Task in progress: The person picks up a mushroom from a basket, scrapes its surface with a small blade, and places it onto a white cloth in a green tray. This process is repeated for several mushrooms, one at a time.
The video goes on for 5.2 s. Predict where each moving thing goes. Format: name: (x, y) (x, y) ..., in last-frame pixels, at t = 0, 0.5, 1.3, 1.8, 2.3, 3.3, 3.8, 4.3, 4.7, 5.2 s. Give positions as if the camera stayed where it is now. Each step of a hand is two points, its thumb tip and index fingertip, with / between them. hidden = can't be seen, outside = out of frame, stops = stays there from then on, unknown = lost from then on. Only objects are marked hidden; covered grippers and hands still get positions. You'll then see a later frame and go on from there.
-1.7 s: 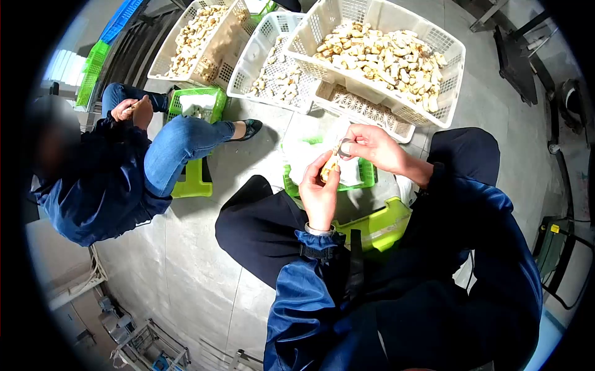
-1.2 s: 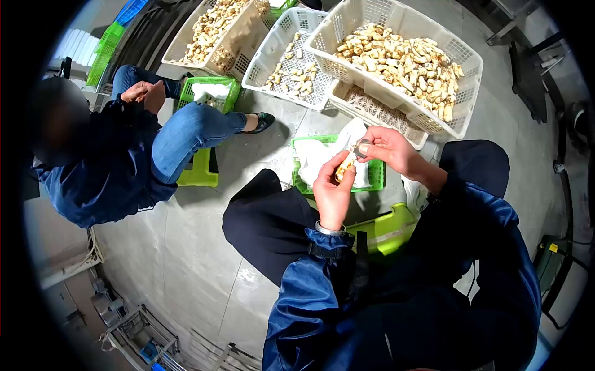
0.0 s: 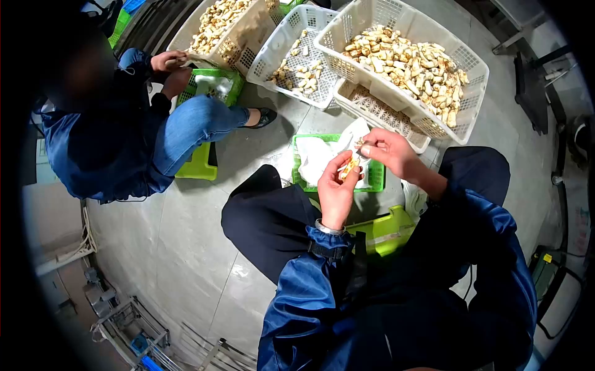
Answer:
small metal blade: (360, 148) (360, 148) (366, 148) (368, 146) (365, 153) (310, 82) (332, 102) (368, 137) (357, 149) (355, 154)
pale mushroom: hidden hidden hidden hidden hidden hidden hidden (359, 156) (349, 161) (345, 161)
left hand: (357, 165)/(350, 149) (357, 166)/(349, 151) (356, 162)/(355, 153) (345, 157)/(355, 150) (330, 160)/(340, 156) (337, 145)/(335, 143) (352, 136)/(354, 136) (348, 149)/(360, 141) (344, 159)/(345, 146) (349, 164)/(345, 148)
right hand: (365, 148)/(366, 149) (366, 145)/(369, 149) (370, 145)/(366, 145) (371, 140)/(371, 145) (359, 153)/(362, 151) (309, 78)/(311, 81) (422, 67)/(424, 69) (375, 127)/(375, 130) (362, 148)/(366, 149) (361, 146)/(363, 148)

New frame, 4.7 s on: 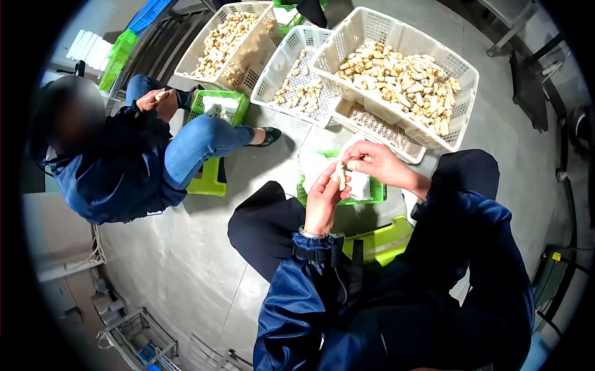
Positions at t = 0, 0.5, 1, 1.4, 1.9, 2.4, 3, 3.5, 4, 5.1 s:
left hand: (336, 174)/(338, 162) (341, 178)/(338, 164) (344, 181)/(335, 165) (346, 182)/(337, 166) (345, 181)/(336, 165) (344, 175)/(339, 161) (337, 174)/(333, 163) (339, 174)/(334, 163) (337, 173)/(332, 162) (343, 173)/(338, 161)

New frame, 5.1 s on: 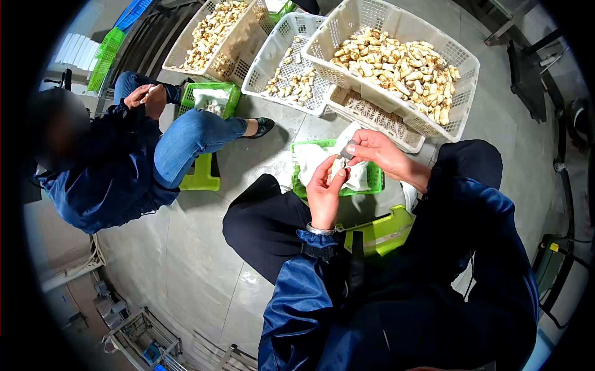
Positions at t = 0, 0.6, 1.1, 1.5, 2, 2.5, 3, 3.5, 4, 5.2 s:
small metal blade: (347, 152) (343, 160) (348, 154) (348, 155) (346, 157) (349, 152) (343, 161) (344, 160) (345, 157) (318, 115)
pale mushroom: (337, 168) (336, 170) (337, 169) (337, 168) (335, 168) (338, 165) (335, 166) (335, 168) (336, 168) (317, 127)
left hand: (341, 167)/(336, 153) (343, 170)/(333, 154) (343, 170)/(336, 156) (343, 169)/(339, 155) (339, 165)/(338, 152) (337, 166)/(340, 152) (338, 168)/(337, 155) (342, 169)/(334, 155) (343, 169)/(334, 154) (320, 158)/(302, 151)
right hand: (349, 147)/(353, 151) (346, 156)/(351, 157) (348, 149)/(352, 152) (350, 149)/(354, 153) (350, 150)/(353, 154) (350, 147)/(354, 151) (348, 155)/(352, 156) (348, 159)/(349, 157) (348, 154)/(348, 155) (314, 114)/(318, 118)

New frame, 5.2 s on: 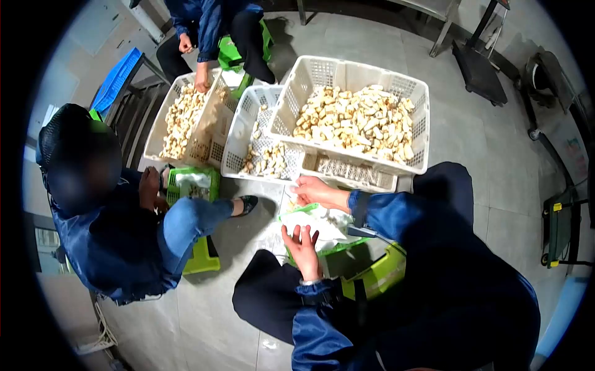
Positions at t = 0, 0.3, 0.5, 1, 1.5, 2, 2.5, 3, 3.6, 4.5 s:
small metal blade: (294, 188) (310, 171) (322, 158) (354, 124) (331, 215) (329, 217) (329, 218) (325, 221) (325, 220) (330, 223)
pale mushroom: hidden hidden hidden (360, 136) (323, 228) (325, 229) (324, 233) (323, 230) (321, 235) (327, 234)
left hand: (304, 227)/(287, 223) (312, 226)/(308, 220) (320, 223)/(322, 217) (324, 223)/(326, 217) (321, 230)/(322, 218) (326, 230)/(323, 219) (329, 231)/(322, 219) (320, 230)/(320, 219) (329, 230)/(321, 220) (328, 230)/(321, 225)
right hand: (290, 188)/(294, 190) (291, 141)/(293, 142) (354, 114)/(358, 113) (356, 126)/(359, 126) (334, 212)/(336, 211) (330, 214)/(333, 215) stops

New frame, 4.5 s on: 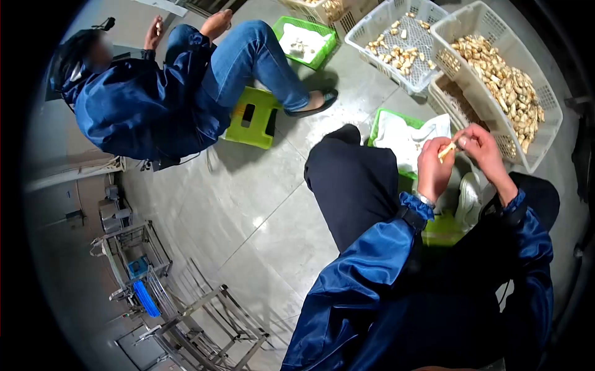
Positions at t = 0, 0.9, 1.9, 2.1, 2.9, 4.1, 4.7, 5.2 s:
small metal blade: (457, 143) (459, 142) (462, 138) (457, 138) (424, 99) hidden (518, 91) hidden
pale mushroom: (446, 151) (441, 151) (448, 147) (445, 147) (418, 109) hidden hidden hidden
left hand: (450, 149)/(447, 139) (450, 151)/(445, 140) (453, 148)/(451, 139) (450, 147)/(447, 137) (426, 138)/(407, 125) (440, 159)/(438, 152) (443, 152)/(441, 145) (441, 146)/(437, 143)
right hand: (461, 136)/(463, 139) (463, 139)/(462, 142) (466, 132)/(463, 137) (462, 139)/(460, 141) (428, 94)/(427, 96) (511, 99)/(513, 101) (522, 90)/(522, 95) (501, 86)/(500, 86)

